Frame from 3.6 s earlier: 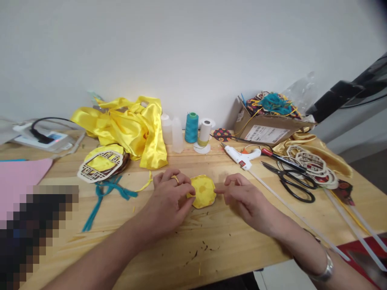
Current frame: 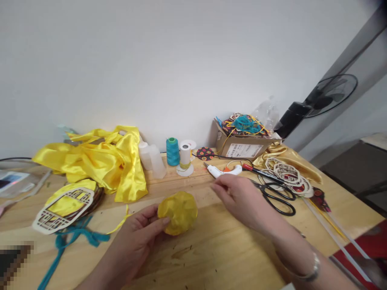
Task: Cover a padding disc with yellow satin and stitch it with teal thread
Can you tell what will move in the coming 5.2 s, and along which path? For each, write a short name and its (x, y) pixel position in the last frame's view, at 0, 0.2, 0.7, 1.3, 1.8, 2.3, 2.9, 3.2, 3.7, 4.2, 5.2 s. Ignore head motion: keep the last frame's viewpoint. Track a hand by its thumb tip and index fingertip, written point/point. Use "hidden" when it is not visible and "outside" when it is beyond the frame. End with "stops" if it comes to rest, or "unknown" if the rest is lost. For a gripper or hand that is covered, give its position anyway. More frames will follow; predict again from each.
yellow satin disc: (178, 213) (176, 213) (177, 213) (174, 210) (173, 209) (174, 211) (175, 212) (174, 214) (174, 212) (171, 207) (175, 211)
large black scissors: (272, 195) (263, 189) (277, 191) (200, 194) (201, 196) stops
left hand: (174, 215)/(178, 203) (171, 216)/(175, 204) (170, 218)/(177, 205) (169, 212)/(175, 202) (168, 212)/(173, 201) (168, 215)/(173, 200) (169, 213)/(176, 201) (168, 215)/(175, 202) (168, 214)/(175, 202) (166, 210)/(171, 196) (169, 213)/(175, 198)
right hand: (215, 185)/(218, 193) (266, 192)/(265, 199) (286, 201)/(280, 192) (197, 206)/(196, 189) (201, 208)/(203, 195) (199, 211)/(203, 196) (201, 209)/(205, 197) (203, 207)/(206, 196) (203, 208)/(207, 196) (196, 213)/(201, 199) (201, 206)/(206, 197)

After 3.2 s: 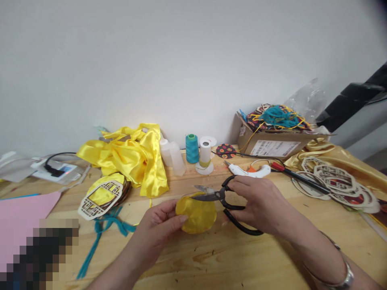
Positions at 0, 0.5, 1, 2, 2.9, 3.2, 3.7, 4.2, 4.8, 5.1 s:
yellow satin disc: (196, 213) (196, 212) (192, 206) (196, 210) (197, 211) (197, 213) (197, 216) (198, 218) (197, 217) (192, 212)
large black scissors: (225, 198) (227, 198) (225, 200) (225, 199) (227, 198) (227, 198) (228, 199) (230, 198) (230, 193) (289, 194)
right hand: (226, 209)/(230, 197) (227, 210)/(231, 197) (220, 216)/(225, 201) (224, 208)/(229, 198) (222, 215)/(231, 197) (227, 206)/(231, 196) (233, 204)/(231, 195) (233, 201)/(237, 197) (234, 194)/(241, 193) (290, 200)/(294, 200)

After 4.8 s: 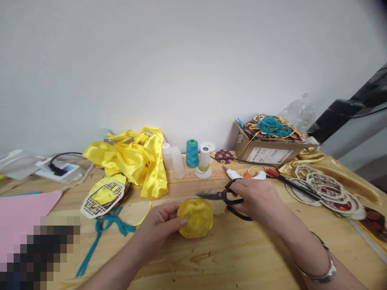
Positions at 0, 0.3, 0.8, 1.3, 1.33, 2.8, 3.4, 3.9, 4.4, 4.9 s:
yellow satin disc: (195, 218) (191, 213) (195, 219) (200, 236) (200, 236) (203, 223) (200, 232) (199, 234) (199, 230) (197, 230)
large black scissors: (227, 197) (282, 199) (309, 220) stops
left hand: (190, 218)/(197, 206) (187, 212)/(194, 201) (192, 221)/(198, 206) (190, 215)/(197, 213) (191, 217)/(198, 215) (191, 215)/(189, 224) (185, 214)/(181, 219) (193, 257)/(191, 196) (196, 249)/(189, 194) (179, 228)/(193, 198)
right hand: (231, 198)/(237, 197) (283, 205)/(286, 205) (242, 197)/(237, 191) (201, 210)/(204, 215) (201, 211)/(204, 217) (209, 204)/(214, 212) (214, 194)/(221, 207) (222, 195)/(211, 194) (224, 197)/(212, 189) (216, 229)/(202, 212)

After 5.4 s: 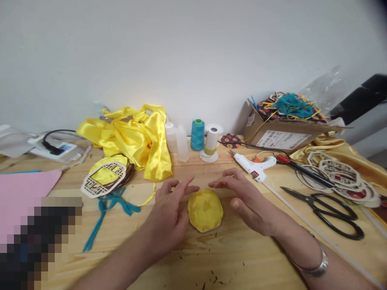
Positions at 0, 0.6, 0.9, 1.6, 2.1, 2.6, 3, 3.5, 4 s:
left hand: (182, 207)/(195, 178) (181, 202)/(194, 177) (194, 221)/(194, 183) (197, 214)/(193, 176) (197, 212)/(191, 175) (198, 221)/(201, 183) (203, 228)/(209, 225) (201, 222)/(212, 221) (196, 218)/(199, 182)
right hand: (230, 205)/(212, 189) (235, 202)/(218, 196) (240, 204)/(225, 210) (240, 207)/(228, 215) (243, 210)/(223, 218) (232, 235)/(224, 242) (240, 209)/(227, 218) (237, 205)/(229, 216) (217, 219)/(212, 196)

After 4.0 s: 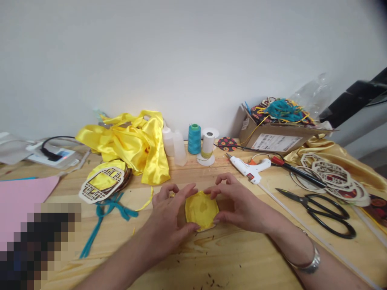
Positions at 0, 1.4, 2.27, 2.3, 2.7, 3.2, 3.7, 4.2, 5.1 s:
left hand: (194, 221)/(196, 186) (188, 205)/(190, 182) (184, 208)/(192, 186) (185, 208)/(193, 186) (189, 213)/(195, 190) (195, 220)/(200, 194) (199, 222)/(203, 192) (204, 224)/(204, 193) (196, 218)/(206, 194)
right hand: (213, 222)/(209, 200) (218, 215)/(218, 202) (224, 218)/(220, 214) (225, 218)/(220, 214) (227, 218)/(221, 220) (220, 246)/(208, 237) (224, 242)/(217, 237) (228, 218)/(231, 226) (226, 208)/(232, 216)

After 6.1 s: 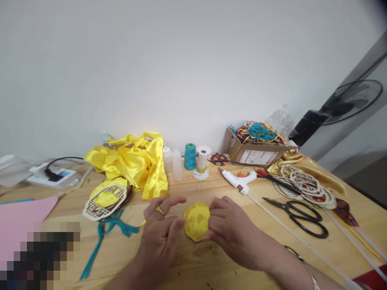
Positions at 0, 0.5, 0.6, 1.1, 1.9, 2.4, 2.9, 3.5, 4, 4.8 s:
translucent plastic glue bottle: (177, 166) (177, 166) (177, 166) (177, 166) (177, 163) (193, 170) (221, 235) (254, 228) (240, 225) (180, 158)
left hand: (180, 216)/(184, 233) (176, 208)/(181, 196) (174, 205)/(178, 192) (175, 175)/(164, 165) (184, 163)/(178, 168) (196, 172)/(189, 179) (218, 221)/(222, 225) (209, 227)/(214, 225) (217, 224)/(221, 235) (184, 163)/(179, 164)
right hand: (201, 236)/(211, 239) (229, 254)/(228, 256) (231, 259)/(228, 256) (232, 264)/(227, 253) (230, 247)/(239, 258) (236, 228)/(234, 236) (230, 270)/(219, 268) (252, 235)/(255, 219) (241, 235)/(245, 216) (228, 232)/(220, 224)

